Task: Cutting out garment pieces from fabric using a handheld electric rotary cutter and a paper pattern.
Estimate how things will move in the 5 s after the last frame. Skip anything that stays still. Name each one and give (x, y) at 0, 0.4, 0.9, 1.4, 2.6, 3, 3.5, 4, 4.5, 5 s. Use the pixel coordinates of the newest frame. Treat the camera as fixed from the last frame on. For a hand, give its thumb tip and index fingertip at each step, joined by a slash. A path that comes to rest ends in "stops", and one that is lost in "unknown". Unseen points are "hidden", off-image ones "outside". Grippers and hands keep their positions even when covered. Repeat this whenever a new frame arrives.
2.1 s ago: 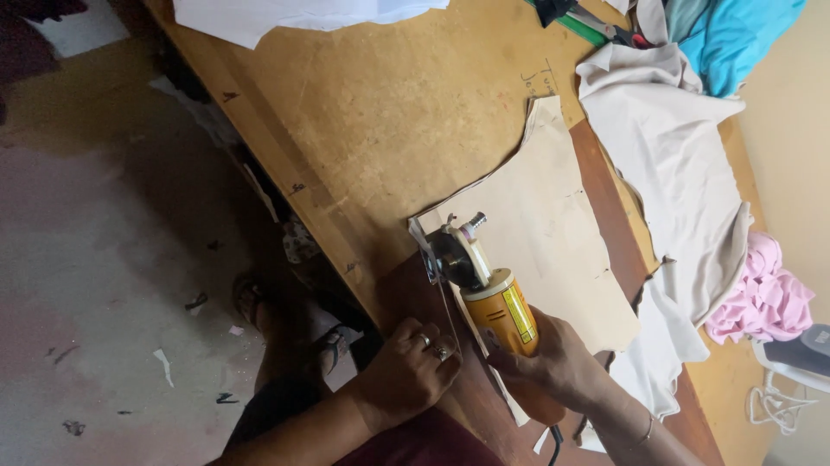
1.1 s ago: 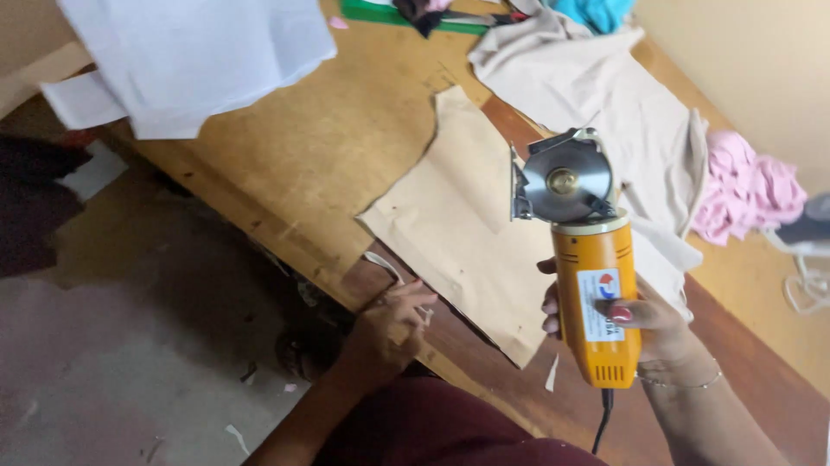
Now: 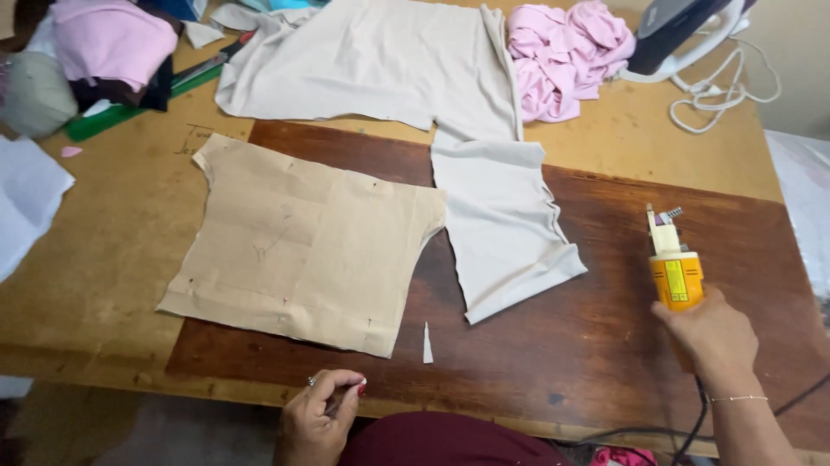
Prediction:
yellow electric rotary cutter: (676, 278) (647, 282) (635, 278) (639, 291) stops
brown paper pattern piece: (305, 246) (305, 246) (305, 246) (305, 246) (206, 289) (185, 257) (205, 221) (183, 206) stops
thin beige fabric trimming strip: (362, 382) (347, 371) (326, 368) (446, 420) hidden hidden hidden hidden hidden hidden
left hand: (357, 388)/(361, 381) (343, 376)/(346, 371) (311, 368)/(328, 367) (438, 424)/(444, 432) (69, 359)/(86, 363) (69, 249)/(74, 257) (183, 232)/(185, 222) (286, 255)/(285, 210) (288, 251)/(286, 209) (267, 233)/(253, 181)
right hand: (654, 306)/(695, 305) (628, 306)/(675, 305) (613, 302)/(666, 287) (421, 430)/(426, 370) (356, 257)/(364, 233) (346, 215)/(365, 211) (346, 258)/(367, 261) (327, 281)/(342, 288) (305, 213)/(319, 224) (326, 156)/(340, 161)

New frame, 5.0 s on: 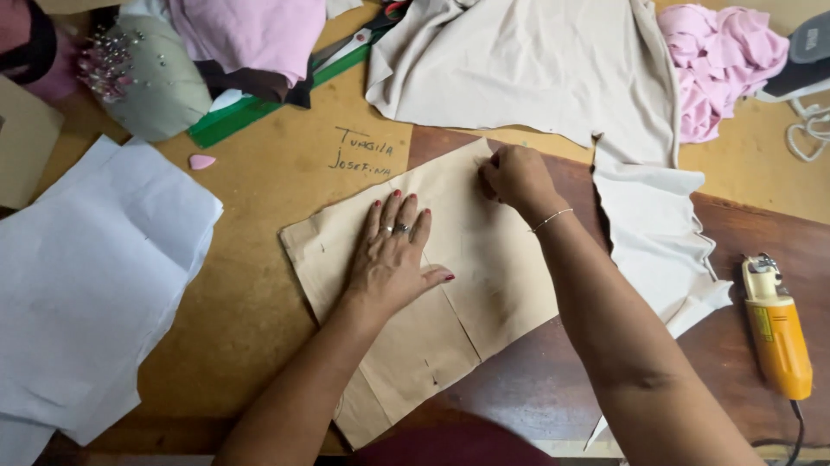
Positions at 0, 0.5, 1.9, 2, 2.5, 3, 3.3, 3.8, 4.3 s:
brown paper pattern piece: (434, 278) (432, 297) (430, 284) stops
small bunch of sewing pins: hidden hidden hidden hidden hidden (391, 333) (297, 296) (153, 45) hidden
left hand: (451, 276)/(426, 212) (355, 267)/(331, 220) (427, 421)/(436, 354) (428, 420)/(434, 354) (435, 403)/(434, 359) (386, 332)/(386, 332) (289, 289)/(300, 295) (201, 252)/(226, 242) (277, 247)/(284, 255)
right hand: (483, 174)/(492, 179) (370, 260)/(373, 265) (433, 384)/(445, 380) (433, 382)/(446, 378) (458, 400)/(459, 413) (396, 344)/(408, 341) (306, 305)/(310, 306) (169, 42)/(183, 47) (209, 74)/(223, 73)

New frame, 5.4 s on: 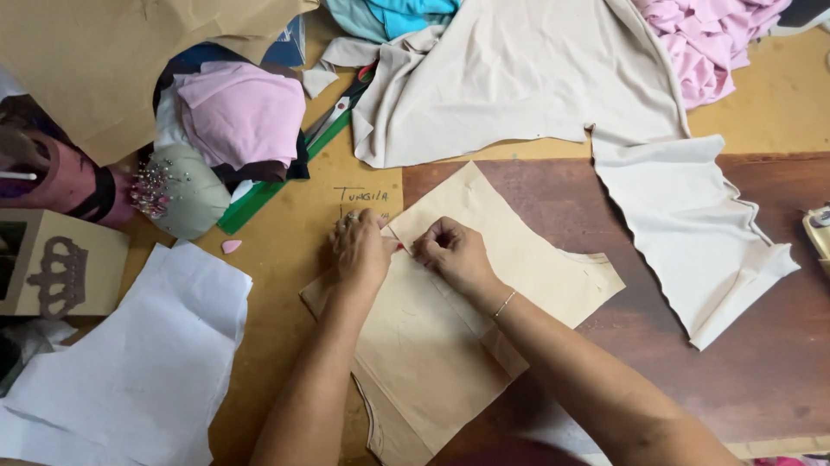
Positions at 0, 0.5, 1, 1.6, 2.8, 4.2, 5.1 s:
brown paper pattern piece: (447, 317) (447, 311) (448, 307) (449, 304) (475, 266) (292, 117) (527, 193)
cut beige fabric garment piece: hidden hidden hidden hidden (453, 180) (453, 180) (389, 380)
left hand: (397, 242)/(382, 224) (398, 241)/(385, 227) (399, 227)/(397, 225) (400, 226)/(397, 223) (404, 235)/(405, 225) outside (523, 59)/outside
right hand: (423, 242)/(422, 247) (419, 250)/(422, 252) (415, 244)/(420, 245) (416, 244)/(418, 243) (415, 250)/(416, 255) (467, 266)/(479, 250) (502, 252)/(484, 237)

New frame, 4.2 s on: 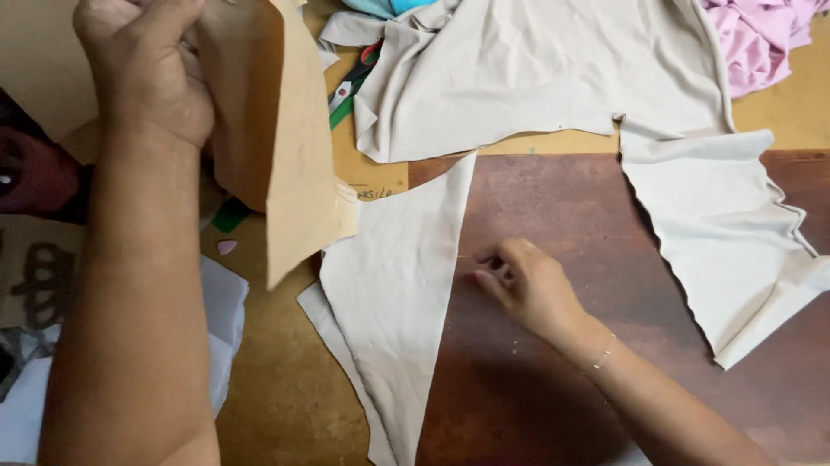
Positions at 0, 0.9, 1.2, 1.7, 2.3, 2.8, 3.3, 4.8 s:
brown paper pattern piece: (272, 129) (402, 185) (424, 179) (462, 231) (504, 224) (381, 110) outside (204, 49)
cut beige fabric garment piece: (396, 291) (393, 399) (392, 401) (456, 321) stops
left hand: outside (542, 111)/(558, 21) (724, 91)/outside (453, 212)/(459, 182) (426, 205)/(429, 191) (142, 56)/(131, 25) outside (204, 405)/(171, 384)
right hand: (471, 278)/(484, 261) (509, 267)/(490, 246) (487, 278)/(476, 275) (657, 279)/(665, 261) (638, 248)/(646, 246) (589, 285)/(575, 276) (287, 288)/(265, 289) (344, 338)/(376, 279)

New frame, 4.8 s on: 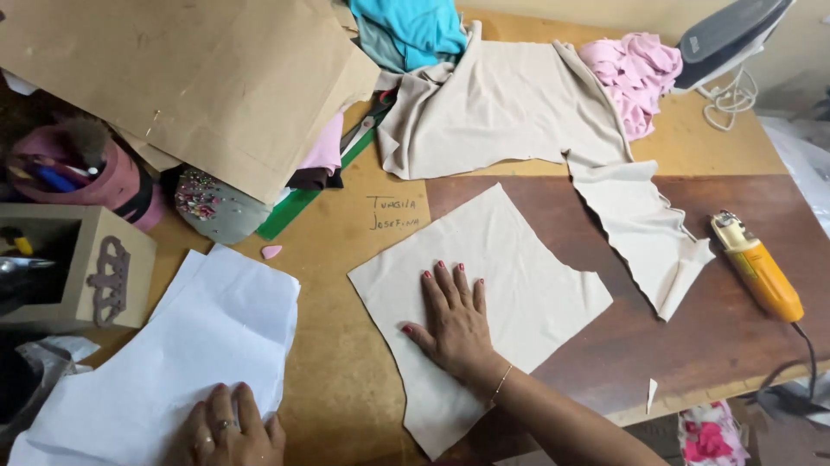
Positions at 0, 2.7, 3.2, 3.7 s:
large beige fabric remnant: (525, 123) (551, 90) (543, 129) (545, 117)
right hand: (404, 324)/(426, 271) (558, 106)/(569, 75) (632, 251)/(647, 239) (760, 107)/(751, 102)

